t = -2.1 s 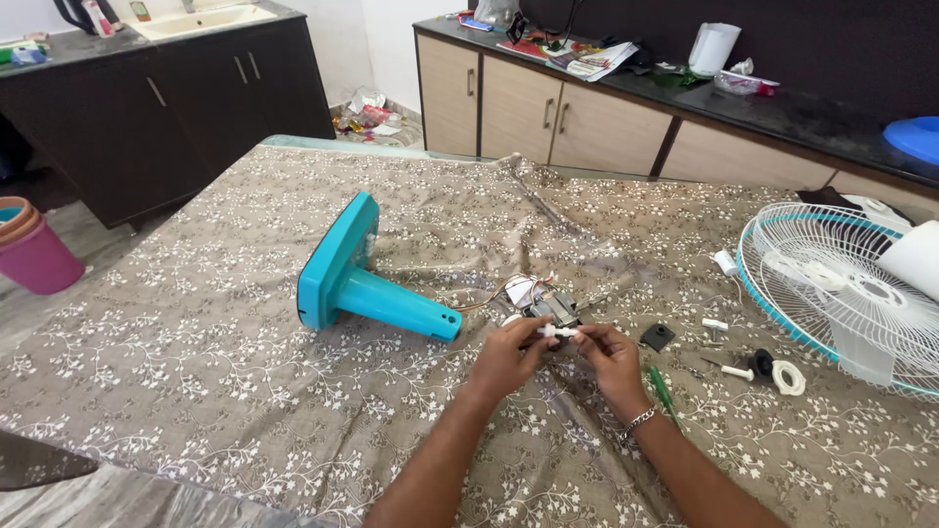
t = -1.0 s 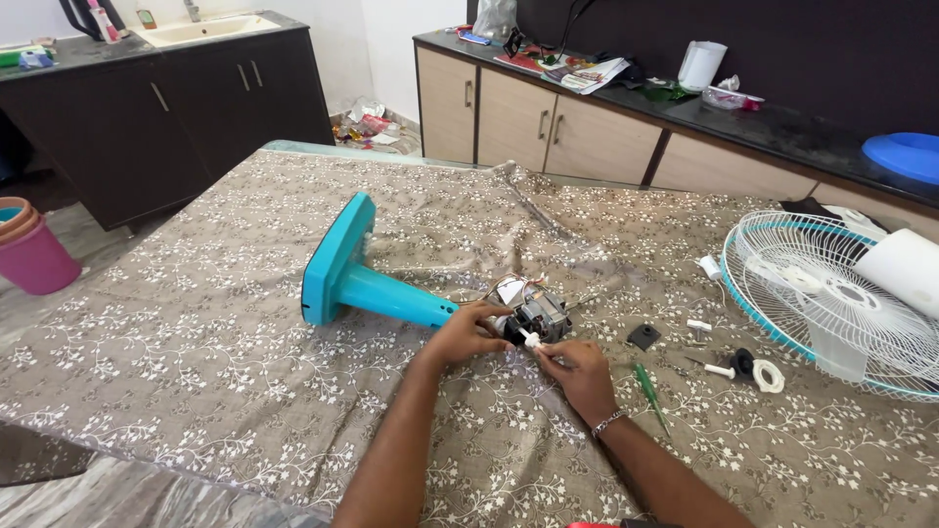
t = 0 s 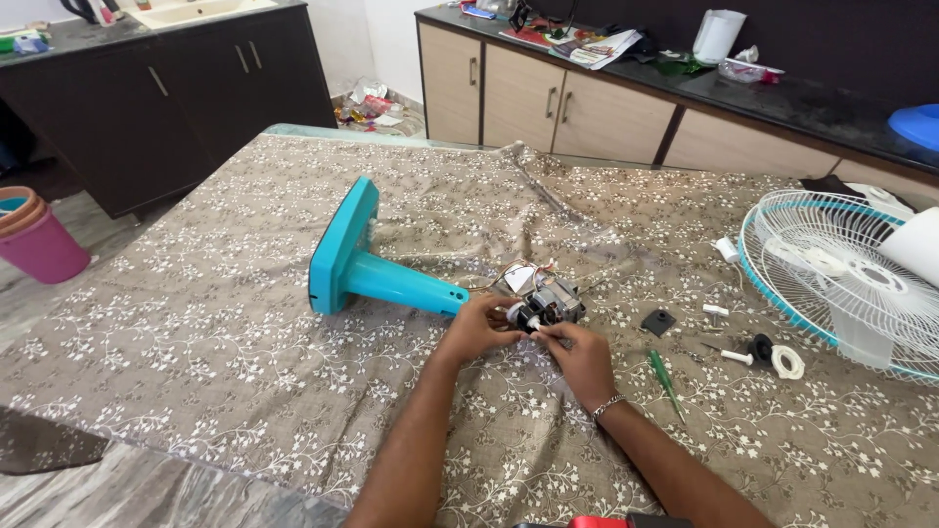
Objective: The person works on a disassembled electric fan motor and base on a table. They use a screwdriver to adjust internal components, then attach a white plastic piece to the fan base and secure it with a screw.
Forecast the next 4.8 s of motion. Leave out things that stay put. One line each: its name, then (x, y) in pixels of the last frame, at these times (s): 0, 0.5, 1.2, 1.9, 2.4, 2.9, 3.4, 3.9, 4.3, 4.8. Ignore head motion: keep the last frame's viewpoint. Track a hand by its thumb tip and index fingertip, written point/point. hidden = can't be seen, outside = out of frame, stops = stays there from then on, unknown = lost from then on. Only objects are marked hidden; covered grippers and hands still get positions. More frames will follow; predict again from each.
black plastic gearbox cover: (657, 321) (657, 321) (657, 321) (661, 312) (671, 313) (564, 298) (536, 317) stops
left hand: (521, 337)/(520, 304) (521, 335)/(516, 296) (534, 335)/(524, 295) (535, 327)/(522, 293) (530, 335)/(514, 285) (508, 301)/(506, 293) (528, 331)/(526, 320) (526, 333)/(527, 319) (525, 330)/(519, 305) (528, 326)/(530, 302)
right hand: (538, 339)/(543, 332) (531, 330)/(539, 325) (544, 314)/(554, 318) (658, 333)/(665, 302) (663, 333)/(670, 318) (574, 304)/(576, 288) (545, 327)/(538, 307) (549, 327)/(553, 311) (548, 327)/(558, 310) (550, 322)/(565, 307)

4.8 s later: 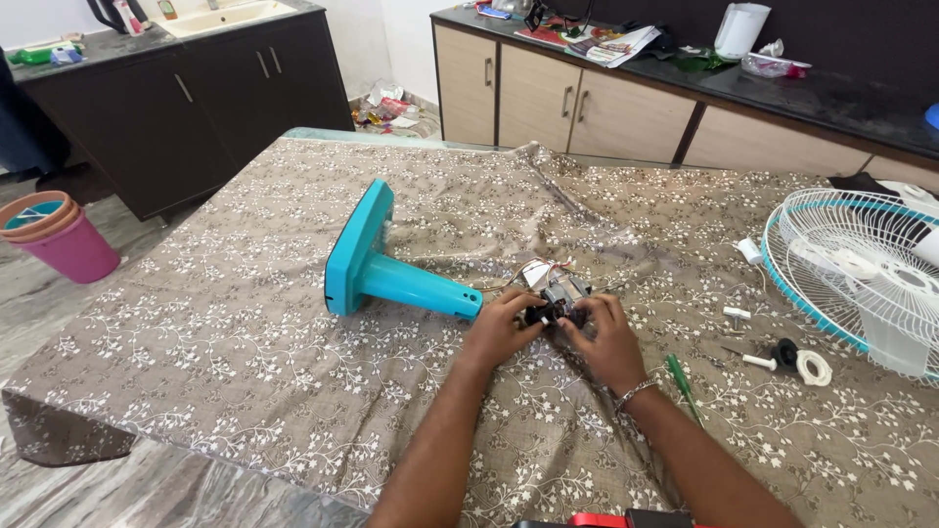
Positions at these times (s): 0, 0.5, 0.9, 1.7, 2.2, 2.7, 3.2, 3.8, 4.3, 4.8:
metal fan motor: (558, 293) (562, 301) (564, 305) (562, 301) (544, 270) (543, 270) (559, 278) stops
black plastic gearbox cover: (549, 312) (545, 313) (545, 318) (543, 310) (521, 288) (528, 293) (542, 301) stops
left hand: (541, 327)/(543, 303) (543, 329)/(537, 297) (544, 332)/(535, 302) (545, 329)/(534, 295) (532, 285)/(516, 284) (535, 293)/(519, 291) (549, 301)/(531, 295) stops
right hand: (564, 323)/(580, 308) (659, 341)/(664, 335) (652, 344)/(659, 327) (660, 317)/(663, 314) (575, 324)/(568, 313) (560, 330)/(558, 320) (564, 328)/(565, 322) (560, 337)/(563, 328) (558, 334)/(568, 324) (555, 334)/(569, 318)

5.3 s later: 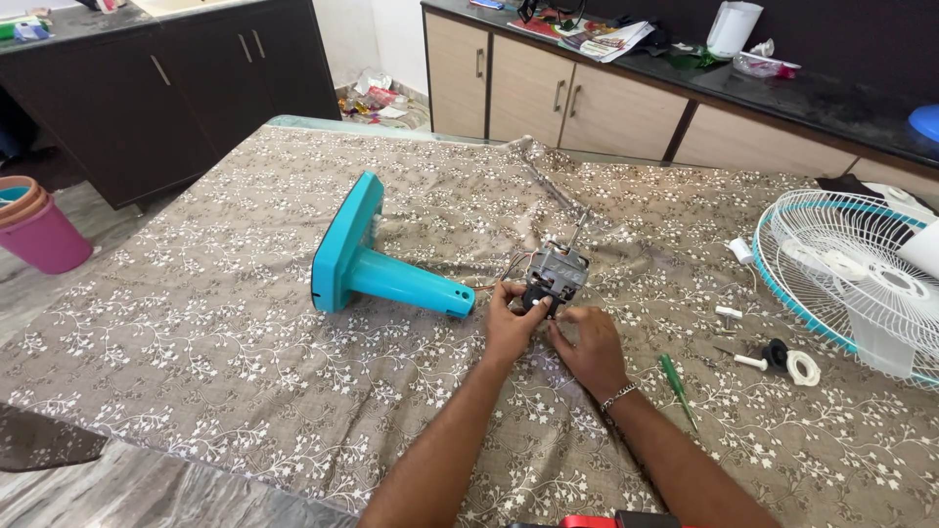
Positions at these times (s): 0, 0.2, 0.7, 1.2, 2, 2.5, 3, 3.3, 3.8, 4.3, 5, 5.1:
green screwdriver: (676, 384) (676, 384) (676, 384) (676, 384) (676, 384) (675, 382) (596, 293) (581, 299) (572, 301) (561, 298) (558, 304) (555, 306)
left hand: (547, 301)/(524, 292) (553, 302)/(529, 290) (547, 299)/(528, 270) (547, 298)/(527, 266) (541, 298)/(522, 267) (539, 295)/(517, 265) (540, 295)/(521, 265) (539, 294)/(518, 265) (539, 292)/(519, 263) (536, 292)/(515, 262) (543, 295)/(522, 263) (543, 297)/(522, 265)
right hand: (549, 329)/(563, 318) (550, 329)/(564, 317) (552, 327)/(559, 317) (550, 327)/(559, 319) (564, 317)/(576, 315) (661, 385)/(677, 379) (601, 289)/(601, 286) (576, 301)/(585, 293) (561, 310)/(574, 294) (560, 310)/(558, 278) (562, 316)/(555, 291) (551, 320)/(548, 301)

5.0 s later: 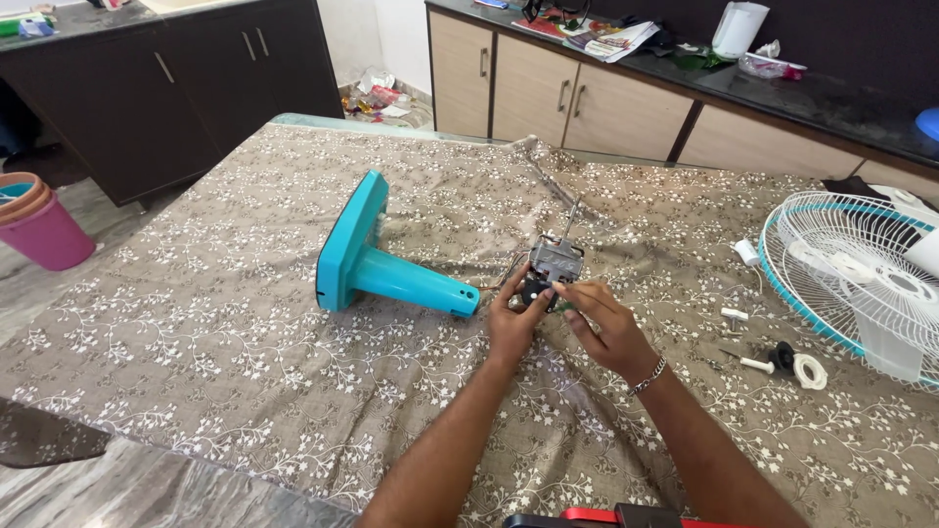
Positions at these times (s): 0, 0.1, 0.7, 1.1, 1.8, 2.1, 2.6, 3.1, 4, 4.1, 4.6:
right hand: (566, 315)/(560, 290) (556, 320)/(553, 300) (567, 317)/(558, 297) (569, 319)/(567, 299) (562, 317)/(571, 301) (567, 320)/(566, 300) (568, 323)/(570, 299) (564, 324)/(563, 307) (560, 332)/(565, 310) (559, 327)/(553, 308) (563, 326)/(547, 305)

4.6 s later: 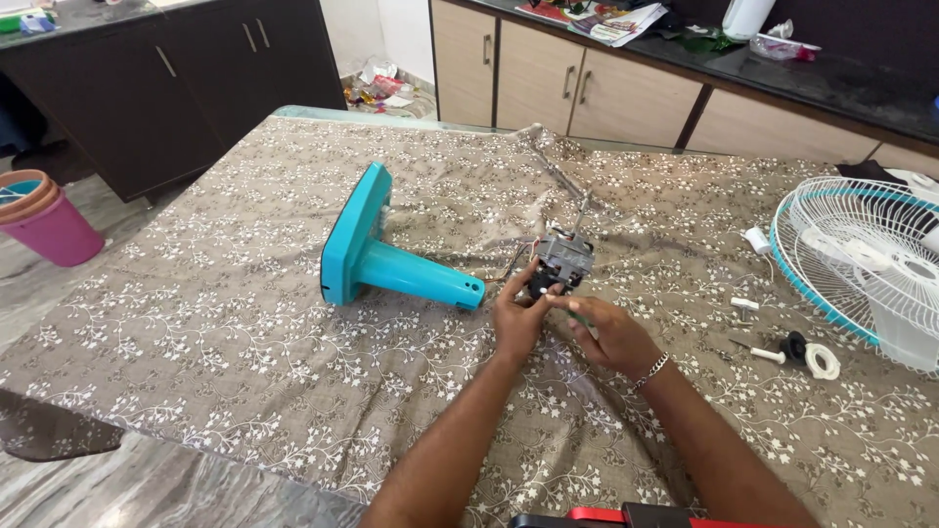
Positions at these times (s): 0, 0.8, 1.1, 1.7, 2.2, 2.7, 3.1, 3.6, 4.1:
metal fan motor: (563, 257) (568, 261) (571, 264) (571, 274) (590, 302) stops
black plastic gearbox cover: (544, 282) (546, 284) (549, 288) (552, 295) (565, 314) stops
green screwdriver: (577, 315) (579, 315) (598, 297) (661, 322) (662, 320) (664, 329) stops
left hand: (556, 294)/(534, 263) (560, 294)/(540, 261) (563, 296)/(543, 261) (562, 310)/(557, 278) (571, 334)/(576, 297) (571, 335)/(568, 300) (574, 336)/(570, 296) (571, 336)/(567, 296) (560, 331)/(564, 293)
right hand: (572, 321)/(556, 299) (566, 325)/(566, 310) (584, 303)/(611, 280) (650, 322)/(645, 309) (649, 325)/(645, 314) (693, 308)/(694, 303) (760, 337)/(762, 322) (734, 340)/(734, 330) (738, 317)/(736, 302)

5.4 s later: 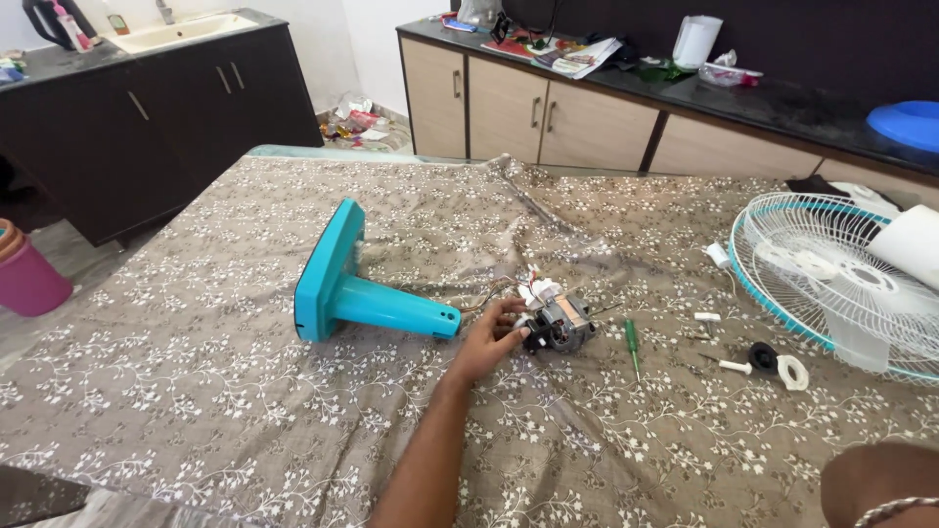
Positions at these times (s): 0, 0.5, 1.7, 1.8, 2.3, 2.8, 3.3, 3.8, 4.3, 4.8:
black plastic gearbox cover: (537, 340) (529, 334) (550, 348) (549, 348) (549, 346) (554, 343) (551, 328) stops
small metal screw: hidden hidden hidden hidden hidden (684, 360) (682, 351) (580, 319) (563, 331) (566, 332)
left hand: (527, 331)/(523, 303) (515, 327)/(514, 299) (532, 367)/(556, 314) (533, 369)/(559, 315) (541, 362)/(555, 315) (548, 358)/(547, 324) (547, 346)/(544, 314) (550, 346)/(534, 308) (556, 349)/(531, 303) (532, 340)/(541, 292)
right hand: (803, 491)/(748, 509) outside (692, 322)/(694, 317) (693, 332)/(697, 327) (688, 361)/(693, 356) (690, 371)/(697, 372) (685, 352)/(689, 357) (585, 329)/(581, 323) (555, 347)/(565, 325) (558, 344)/(566, 330)

